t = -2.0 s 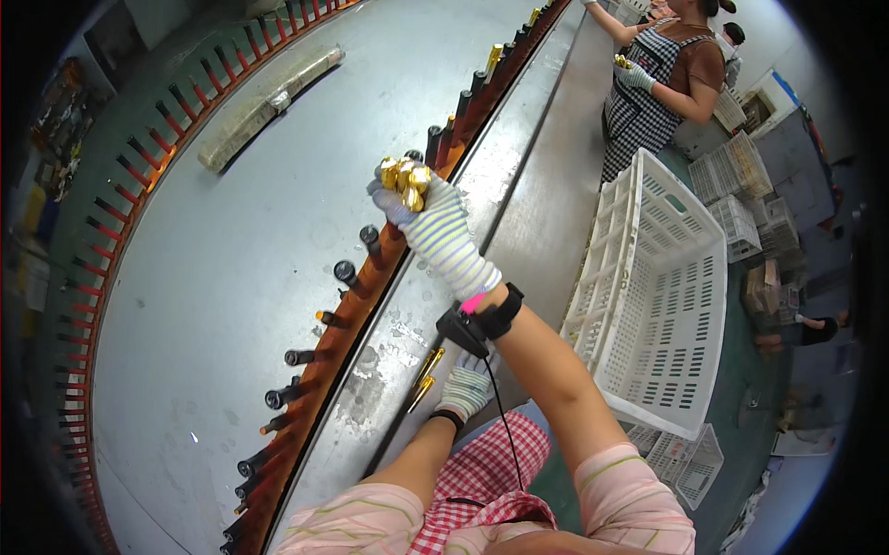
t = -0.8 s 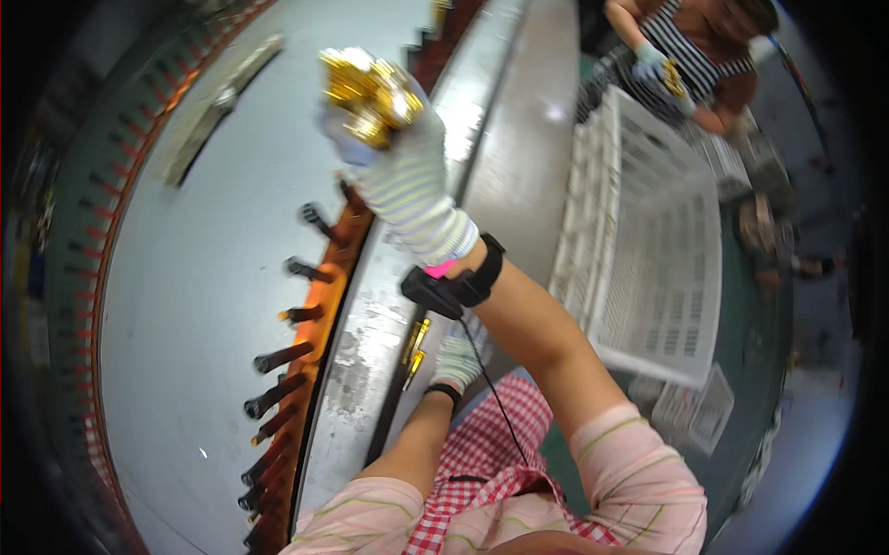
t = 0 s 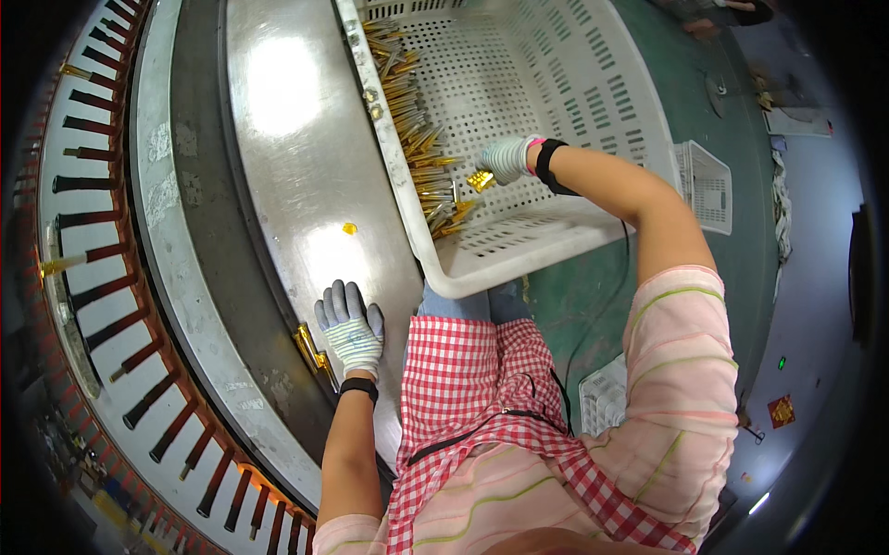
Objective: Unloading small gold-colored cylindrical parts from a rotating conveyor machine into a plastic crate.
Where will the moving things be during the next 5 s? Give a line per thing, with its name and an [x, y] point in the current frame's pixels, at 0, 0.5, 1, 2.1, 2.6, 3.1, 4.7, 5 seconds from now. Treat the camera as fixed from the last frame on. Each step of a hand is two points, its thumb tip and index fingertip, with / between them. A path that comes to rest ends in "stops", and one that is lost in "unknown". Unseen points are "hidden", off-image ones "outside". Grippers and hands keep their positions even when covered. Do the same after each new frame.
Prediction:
bunch of gold cylindrical parts: [481, 180] [482, 189] [514, 204] hidden hidden hidden hidden hidden
bunch of gold cylindrical parts: hidden hidden hidden [215, 524] outside outside [80, 399] [94, 323]
left hand: [372, 307]/[352, 285] [379, 304]/[359, 281] [376, 305]/[357, 281] [392, 262]/[360, 237] [407, 239]/[384, 209] [365, 277]/[341, 261] [384, 268]/[366, 243] [393, 274]/[371, 250]
right hand: [500, 180]/[485, 173] [498, 181]/[490, 180] [539, 203]/[522, 198] [258, 528]/[224, 515] outside outside [79, 427]/[56, 399] [97, 355]/[80, 322]

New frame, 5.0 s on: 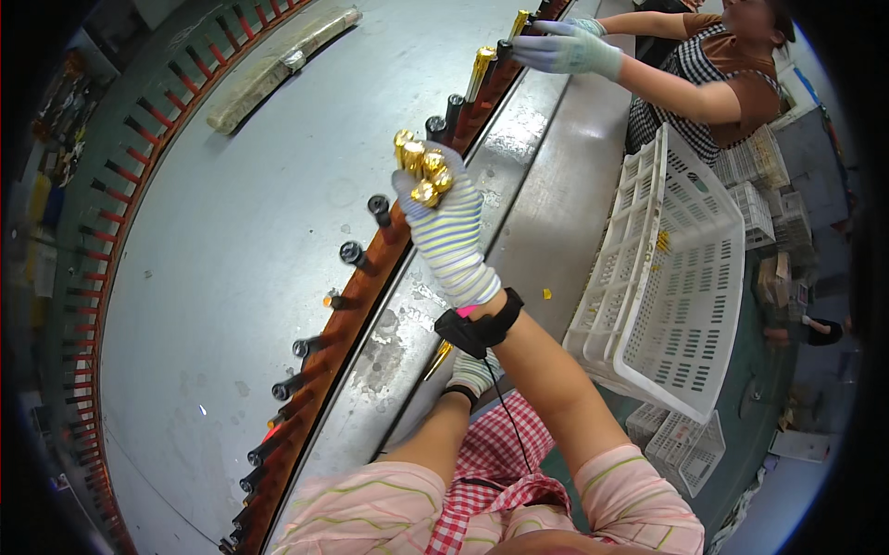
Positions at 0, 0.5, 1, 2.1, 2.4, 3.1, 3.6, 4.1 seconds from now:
bunch of gold cylindrical parts: [422, 166] [363, 326] [332, 303] [574, 351] [587, 367] hidden hidden hidden
bunch of gold cylindrical parts: hidden hidden hidden hidden hidden [428, 139] [368, 217] [279, 335]
left hand: [509, 357]/[501, 333] [508, 359]/[510, 329] [495, 356]/[498, 330] [482, 362]/[485, 336] [482, 363]/[486, 337] [496, 358]/[503, 330] [508, 355]/[512, 326] [464, 368]/[472, 340]
right hand: [390, 177]/[409, 148] [321, 338]/[316, 279] [321, 276]/[306, 260] [588, 354]/[581, 349] [594, 367]/[589, 353] [638, 274]/[627, 258] [375, 246]/[373, 210] [314, 358]/[293, 314]

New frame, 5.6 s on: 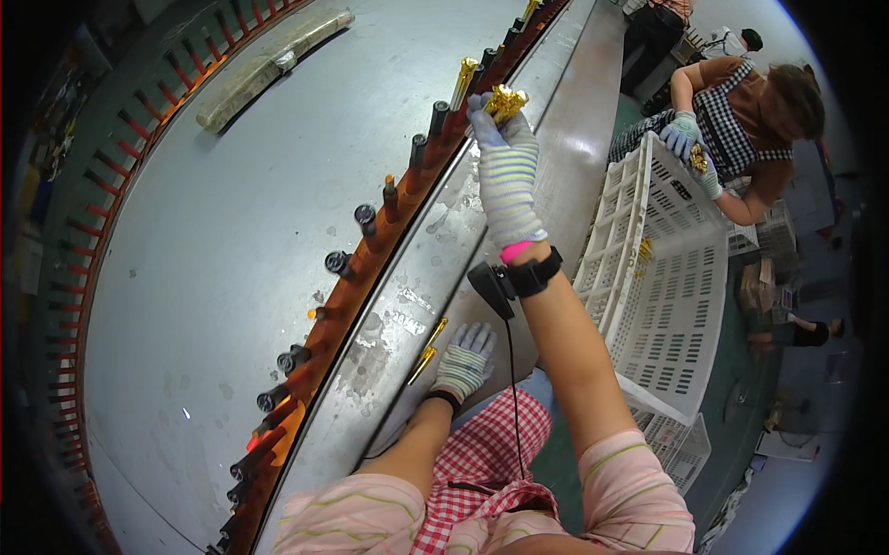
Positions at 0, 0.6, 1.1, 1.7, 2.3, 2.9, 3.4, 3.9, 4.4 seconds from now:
bunch of gold cylindrical parts: [503, 104] [503, 77] [474, 60] [554, 246] [579, 348] [560, 364] hidden hidden hidden
bunch of gold cylindrical parts: hidden hidden hidden hidden hidden hidden [296, 234] [296, 234] [356, 261]
left hand: [489, 361]/[491, 334] [489, 359]/[490, 333] [488, 362]/[489, 333] [478, 358]/[480, 331] [464, 366]/[467, 341] [461, 369]/[462, 343] [478, 369]/[476, 344] [489, 353]/[492, 326] [501, 347]/[506, 320]
right hand: [478, 110]/[480, 97] [450, 86]/[446, 67] [449, 71]/[455, 64] [580, 183]/[579, 154] [595, 349]/[587, 346] [575, 371]/[570, 361] [624, 310]/[624, 306] [438, 337]/[418, 292] [319, 266]/[301, 222]

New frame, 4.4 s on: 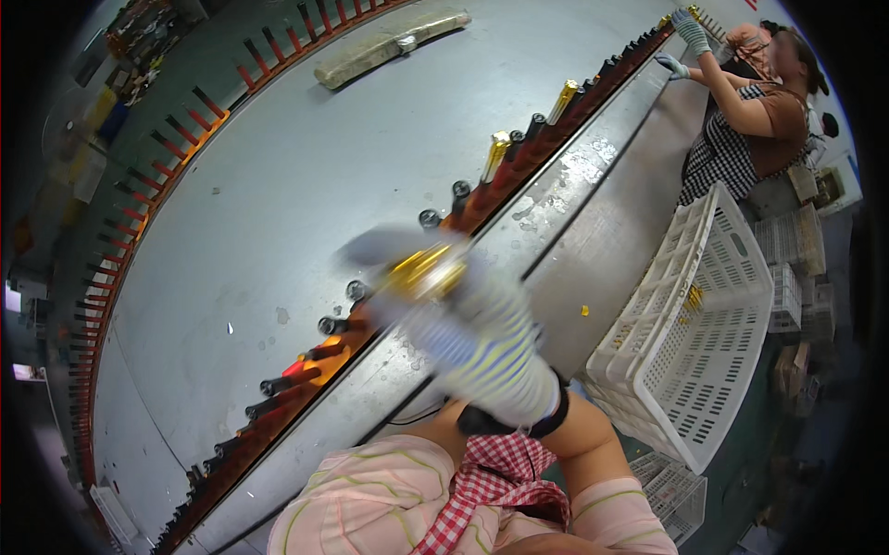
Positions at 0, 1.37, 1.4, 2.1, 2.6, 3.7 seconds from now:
bunch of gold cylindrical parts: [421, 272] [607, 271] [620, 282] [647, 373] [620, 386] hidden
left hand: [545, 353]/[554, 328] [533, 371]/[541, 348] [532, 370]/[540, 347] [526, 363]/[538, 340] [530, 368]/[542, 344] [526, 373]/[533, 350]
right hand: [388, 300]/[375, 256] [595, 254]/[590, 238] [612, 265]/[608, 249] [655, 381]/[652, 376] [632, 393]/[630, 383] [515, 229]/[519, 203]

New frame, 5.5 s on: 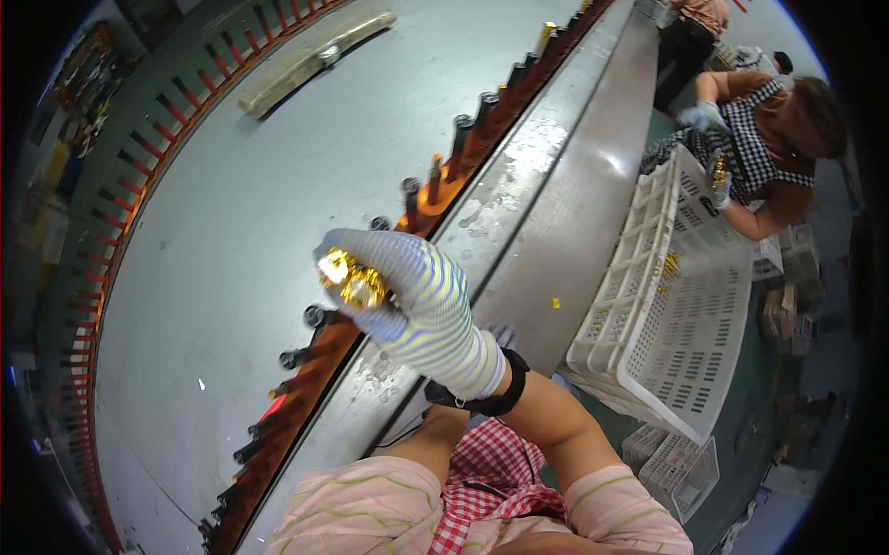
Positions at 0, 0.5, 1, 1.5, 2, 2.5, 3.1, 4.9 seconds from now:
bunch of gold cylindrical parts: [351, 279] [525, 250] [509, 257] [443, 217] [328, 339] [482, 243] [366, 323] [457, 164]
right hand: [345, 284]/[343, 234] [509, 257]/[506, 236] [509, 265]/[492, 244] [419, 237]/[423, 205] [329, 340]/[312, 308] [435, 271]/[433, 229] [350, 313]/[340, 269] [428, 174]/[435, 151]

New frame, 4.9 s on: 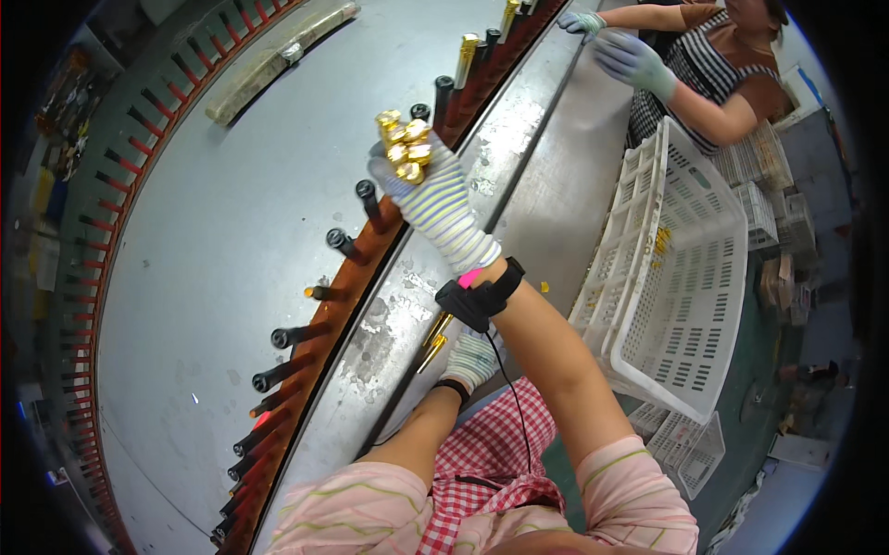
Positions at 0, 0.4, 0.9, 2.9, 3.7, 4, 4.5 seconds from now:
bunch of gold cylindrical parts: [404, 144] [474, 100] [366, 188] hidden hidden hidden hidden
bunch of gold cylindrical parts: hidden hidden hidden [264, 334] [323, 273] [284, 377] [267, 504]
left hand: [499, 351]/[496, 324] [490, 344]/[493, 324] [492, 358]/[486, 337] [447, 309]/[442, 303] [497, 349]/[501, 323] stops
right hand: [370, 157]/[377, 133] [394, 115]/[400, 74] [388, 150]/[367, 151] [336, 365]/[310, 318] [322, 295]/[314, 260] [297, 387]/[273, 354] [287, 502]/[261, 484]

